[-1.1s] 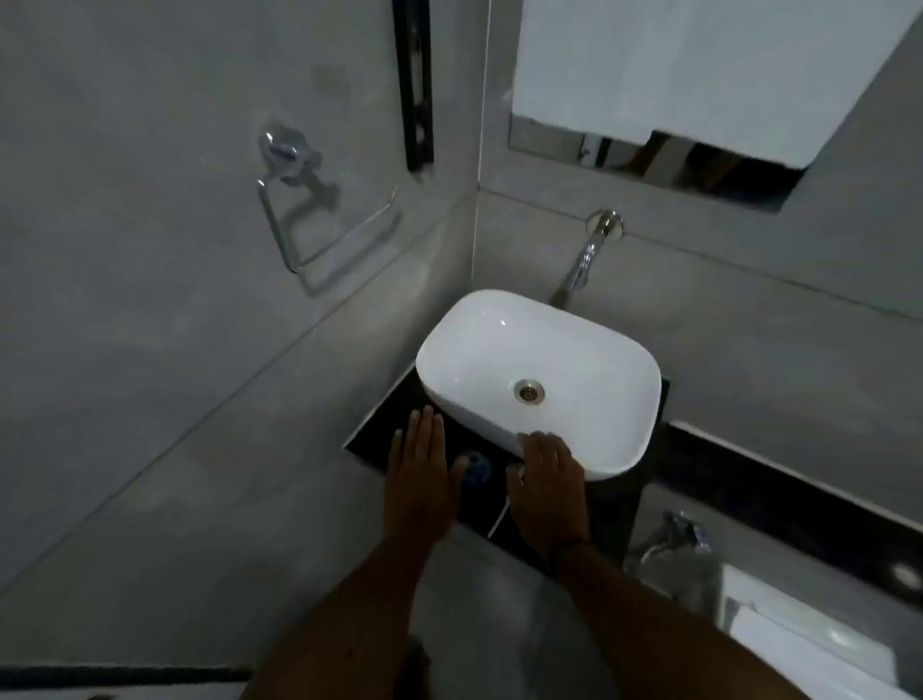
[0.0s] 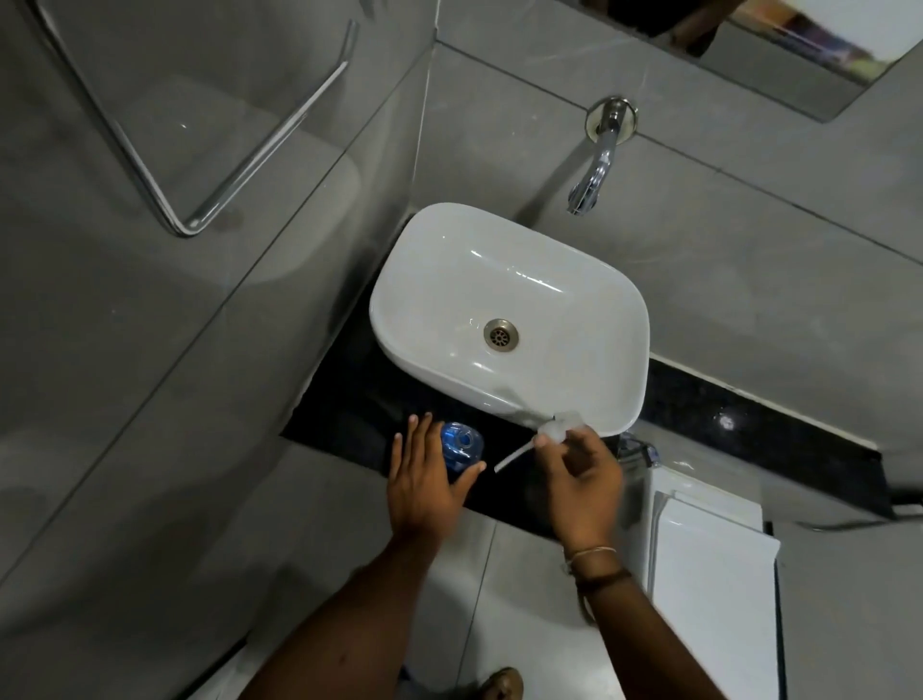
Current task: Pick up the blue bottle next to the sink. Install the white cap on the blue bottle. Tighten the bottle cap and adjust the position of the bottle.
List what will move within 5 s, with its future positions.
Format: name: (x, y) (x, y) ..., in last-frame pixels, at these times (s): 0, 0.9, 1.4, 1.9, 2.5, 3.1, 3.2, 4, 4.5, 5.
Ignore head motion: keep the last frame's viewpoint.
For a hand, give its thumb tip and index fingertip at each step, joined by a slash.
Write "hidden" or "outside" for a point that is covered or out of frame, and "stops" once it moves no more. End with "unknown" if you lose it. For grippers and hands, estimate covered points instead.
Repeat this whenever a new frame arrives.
white pump cap with tube: (552, 430) (470, 429) stops
left hand: (481, 463)/(435, 424) (467, 468)/(435, 423) (461, 475)/(436, 424) (462, 473)/(436, 422) (461, 471)/(436, 422) (479, 464)/(437, 421) (480, 462)/(438, 420) (478, 466)/(437, 420) (463, 473)/(436, 422) (460, 470)/(435, 423)
right hand: (537, 442)/(543, 429) (461, 442)/(464, 421) (457, 448)/(467, 425) (456, 451)/(467, 433) (459, 460)/(462, 420) (464, 443)/(457, 429) (472, 444)/(454, 431) (467, 453)/(462, 415) (462, 479)/(486, 406) (446, 487)/(486, 393)

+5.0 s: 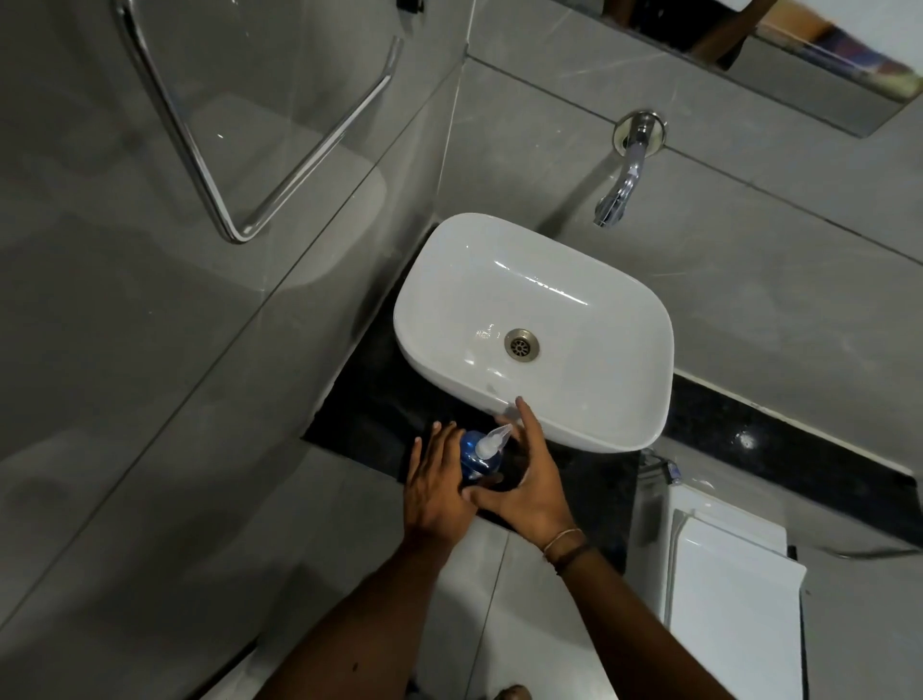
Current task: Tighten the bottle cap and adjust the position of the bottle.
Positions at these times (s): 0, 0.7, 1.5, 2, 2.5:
white pump cap with tube: (492, 443) (491, 450) (488, 450) (487, 449) (473, 434)
right hand: (466, 497)/(508, 403) (492, 472)/(498, 407) (486, 476)/(491, 431) (471, 480)/(497, 429) (488, 451)/(479, 442)

